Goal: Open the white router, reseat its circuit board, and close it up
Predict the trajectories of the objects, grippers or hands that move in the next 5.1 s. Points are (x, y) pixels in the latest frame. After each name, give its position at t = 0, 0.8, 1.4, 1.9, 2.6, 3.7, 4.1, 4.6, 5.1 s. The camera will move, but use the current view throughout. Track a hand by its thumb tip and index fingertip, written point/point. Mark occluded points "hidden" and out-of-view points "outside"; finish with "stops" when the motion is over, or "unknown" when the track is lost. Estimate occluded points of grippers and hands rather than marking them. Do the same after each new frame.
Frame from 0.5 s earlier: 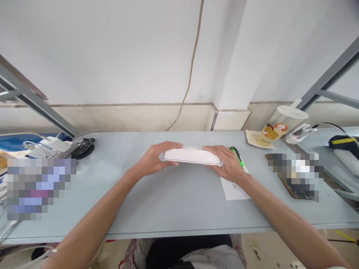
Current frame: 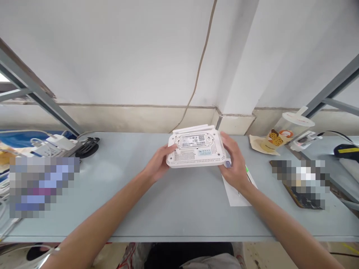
white router: (196, 148) (203, 155) (199, 157) (198, 159) (201, 164) stops
green and black screwdriver: (248, 171) (248, 171) (248, 171) (248, 171) (249, 176) (261, 152) (254, 147) (235, 149) (229, 153)
small dark screw: hidden hidden hidden hidden hidden (241, 170) (241, 170) (203, 164) (198, 162)
left hand: (178, 145)/(187, 145) (181, 155)/(184, 143) (180, 147)/(183, 145) (184, 148)/(183, 154) (194, 178)/(197, 154) (195, 175)/(196, 155) (195, 175)/(197, 154) (200, 172)/(202, 158) (198, 165)/(197, 166)
right hand: (218, 157)/(222, 140) (226, 151)/(220, 144) (236, 141)/(221, 144) (235, 167)/(240, 168) (226, 163)/(229, 166) (255, 141)/(256, 132) (254, 137)/(260, 125) (246, 139)/(258, 134) (240, 144)/(254, 139)

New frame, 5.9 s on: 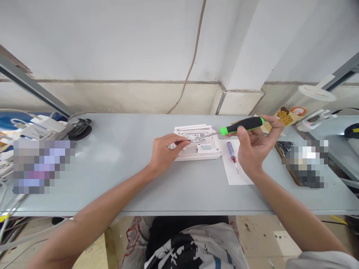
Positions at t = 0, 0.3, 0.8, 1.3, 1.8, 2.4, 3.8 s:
green and black screwdriver: (226, 131) (224, 132) (255, 129) (250, 130) (233, 132) (230, 130) (225, 132)
small dark screw: (190, 140) (184, 141) (221, 150) (218, 148) hidden hidden hidden
left hand: (190, 141)/(189, 143) (194, 144)/(191, 138) (196, 159)/(200, 144) (196, 158)/(200, 145) (196, 158)/(202, 144) (190, 158)/(193, 134) (193, 160)/(195, 135)
right hand: (240, 127)/(261, 120) (239, 128)/(259, 120) (261, 121)/(299, 99) (250, 127)/(294, 107) (230, 132)/(257, 113) (240, 121)/(237, 115) (236, 111)/(228, 110)

